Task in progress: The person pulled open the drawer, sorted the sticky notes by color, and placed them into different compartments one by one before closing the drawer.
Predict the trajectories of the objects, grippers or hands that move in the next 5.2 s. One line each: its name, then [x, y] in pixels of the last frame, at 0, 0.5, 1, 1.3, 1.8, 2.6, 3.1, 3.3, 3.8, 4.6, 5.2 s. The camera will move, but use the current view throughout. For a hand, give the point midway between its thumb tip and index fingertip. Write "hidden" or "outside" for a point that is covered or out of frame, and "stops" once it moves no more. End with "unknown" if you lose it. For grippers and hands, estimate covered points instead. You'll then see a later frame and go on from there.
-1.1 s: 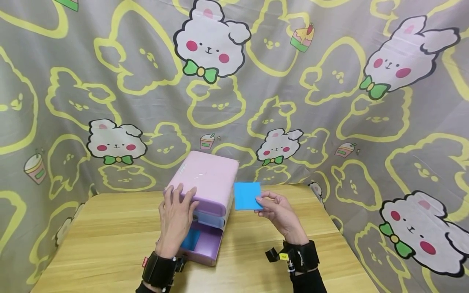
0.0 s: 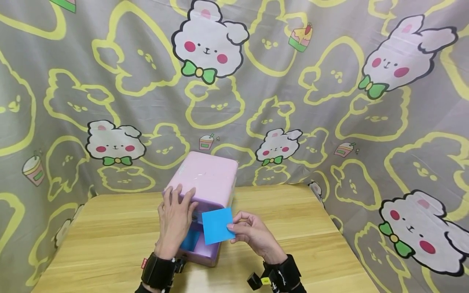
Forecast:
blue sticky note pad: [218, 225] [211, 235] [207, 237] [204, 237] [202, 237] [198, 240] stops
right hand: [231, 229] [223, 238] [217, 242] [214, 242] [210, 243] [203, 245] [203, 245] [204, 246] [203, 245] [196, 251] [182, 269]

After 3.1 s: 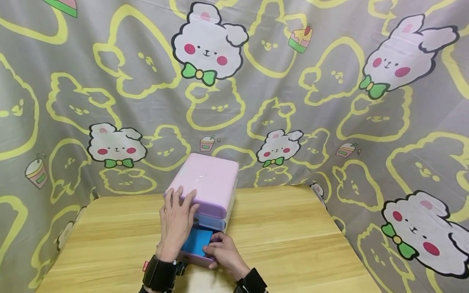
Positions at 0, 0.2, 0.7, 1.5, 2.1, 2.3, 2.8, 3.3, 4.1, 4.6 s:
purple plastic drawer: [199, 250] [199, 250] [199, 250] [199, 250] [200, 250] [200, 249] [201, 244] [207, 231] [208, 229] [209, 227]
right hand: [204, 247] [205, 247] [204, 247] [197, 253] [183, 271] [181, 271] [181, 265] [194, 247] [195, 241] [196, 236]

